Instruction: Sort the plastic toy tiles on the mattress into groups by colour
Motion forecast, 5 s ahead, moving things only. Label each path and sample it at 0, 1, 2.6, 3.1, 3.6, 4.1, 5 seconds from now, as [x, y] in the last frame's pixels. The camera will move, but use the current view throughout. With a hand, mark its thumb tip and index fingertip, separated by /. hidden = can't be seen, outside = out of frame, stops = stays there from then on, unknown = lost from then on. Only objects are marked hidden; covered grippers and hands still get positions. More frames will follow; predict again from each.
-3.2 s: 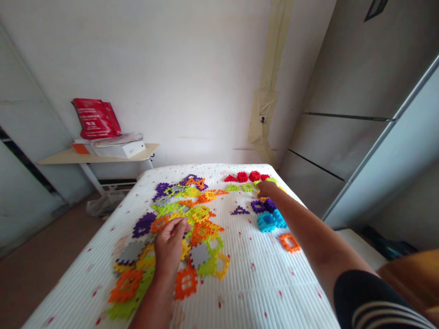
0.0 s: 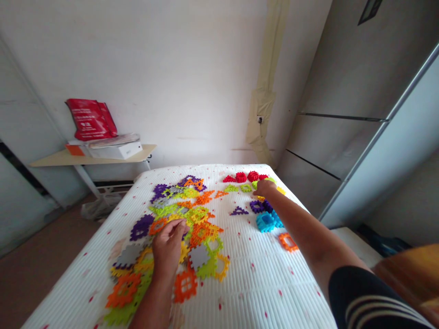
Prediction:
left hand: [184, 222]/[184, 221] [183, 222]/[185, 221] [167, 208]/[174, 210] [183, 198]/[195, 194] [184, 199]/[187, 204] [196, 199]/[195, 197] [198, 203]/[195, 198]
right hand: [252, 194]/[257, 186] [252, 191]/[255, 185] [221, 238]/[220, 242] [221, 239]/[220, 242] [221, 239]/[220, 243] [220, 237]/[220, 241] [219, 238]/[221, 239]

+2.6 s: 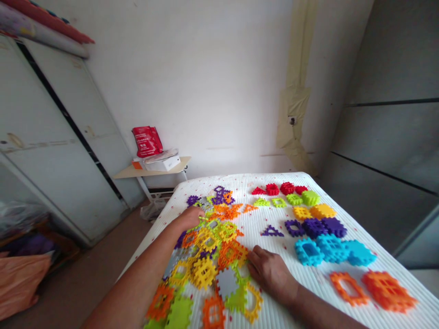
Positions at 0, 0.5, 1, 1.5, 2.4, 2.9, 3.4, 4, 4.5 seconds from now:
yellow window tile: hidden hidden hidden hidden hidden [221, 205] [208, 225] [210, 245] [221, 254]
left hand: [198, 221]/[204, 223] [212, 212]/[223, 207] [213, 212]/[216, 217] [225, 212]/[224, 210] [227, 217]/[224, 211] [222, 211]/[220, 210] [203, 227]/[208, 220] [203, 244]/[201, 246] [214, 248]/[213, 250]
right hand: [251, 263]/[251, 267] [252, 264]/[251, 267] [252, 264]/[251, 269] [250, 261]/[251, 267] [249, 262]/[252, 263] [250, 261]/[252, 264] [250, 259]/[252, 263] [250, 259]/[252, 264] [226, 274]/[227, 250]

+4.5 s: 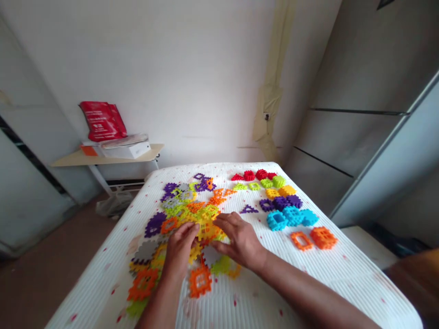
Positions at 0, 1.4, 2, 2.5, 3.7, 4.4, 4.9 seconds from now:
yellow window tile: [206, 230] [271, 190] hidden hidden hidden hidden hidden
yellow window tile: [192, 248] [192, 248] [192, 248] [192, 248] [215, 231] [221, 239] [266, 185]
left hand: [201, 224]/[199, 228] [198, 223]/[198, 224] [198, 223]/[198, 225] [187, 221]/[188, 221] [210, 229]/[208, 229] [219, 234]/[216, 235] [205, 227]/[202, 226]
right hand: [214, 243]/[213, 225] [277, 195]/[269, 187] [275, 193]/[266, 185] [237, 233]/[230, 228] [224, 226]/[223, 231] [215, 250]/[211, 232] [265, 193]/[260, 182]

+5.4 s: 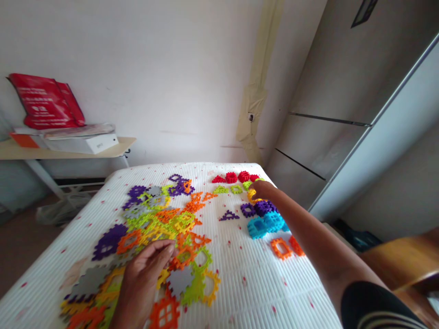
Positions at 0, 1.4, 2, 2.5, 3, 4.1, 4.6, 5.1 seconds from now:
yellow window tile: hidden hidden [152, 268] [150, 253] [168, 252] [254, 193] [254, 193] hidden
yellow window tile: hidden [143, 281] [143, 281] [143, 281] [143, 281] [143, 281] [143, 281] [145, 270]
left hand: [172, 246]/[170, 243] [146, 262]/[152, 255] [147, 275]/[148, 274] [143, 250]/[134, 257] [164, 247]/[156, 256] [144, 242]/[137, 240] [140, 242]/[136, 241] [149, 272]/[149, 256]

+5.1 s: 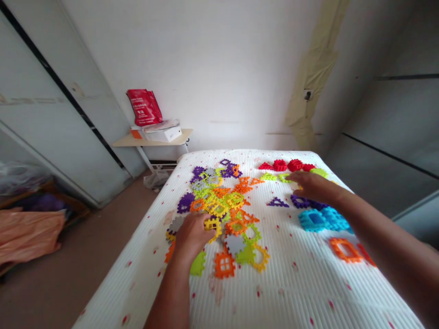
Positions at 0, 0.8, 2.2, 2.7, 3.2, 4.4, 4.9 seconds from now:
yellow window tile: [213, 226] [220, 211] [311, 180] hidden hidden hidden hidden
left hand: [212, 230]/[211, 219] [215, 211]/[208, 204] [219, 208]/[215, 204] [213, 207]/[210, 203] [194, 205]/[191, 201] [180, 210]/[180, 205] [186, 211]/[187, 206]
right hand: [296, 190]/[284, 180] [233, 224]/[229, 205] [318, 187]/[305, 174] unknown

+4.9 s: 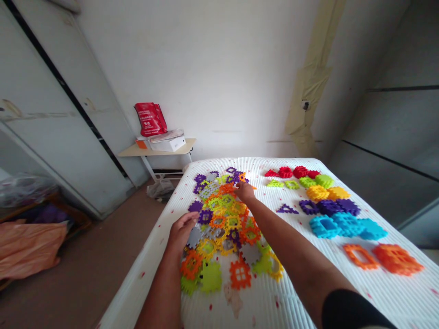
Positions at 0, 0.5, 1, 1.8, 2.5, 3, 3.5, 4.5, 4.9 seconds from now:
yellow frame tile: hidden [235, 226] [237, 225] [245, 225] [234, 211] [244, 205] [323, 185] hidden hidden
left hand: [198, 218]/[198, 214] [200, 219]/[200, 218] [200, 219]/[200, 217] [198, 219]/[199, 217] [199, 219]/[199, 217] [199, 219]/[199, 217] [199, 217]/[198, 217] [199, 219]/[199, 217] [205, 215]/[208, 214]
right hand: [236, 190]/[236, 187] [240, 218]/[236, 203] [239, 223]/[234, 216] [240, 210]/[236, 210] [236, 219]/[237, 209] [244, 211]/[246, 200] [318, 188]/[324, 183] [309, 187]/[312, 180] [261, 223]/[257, 216]

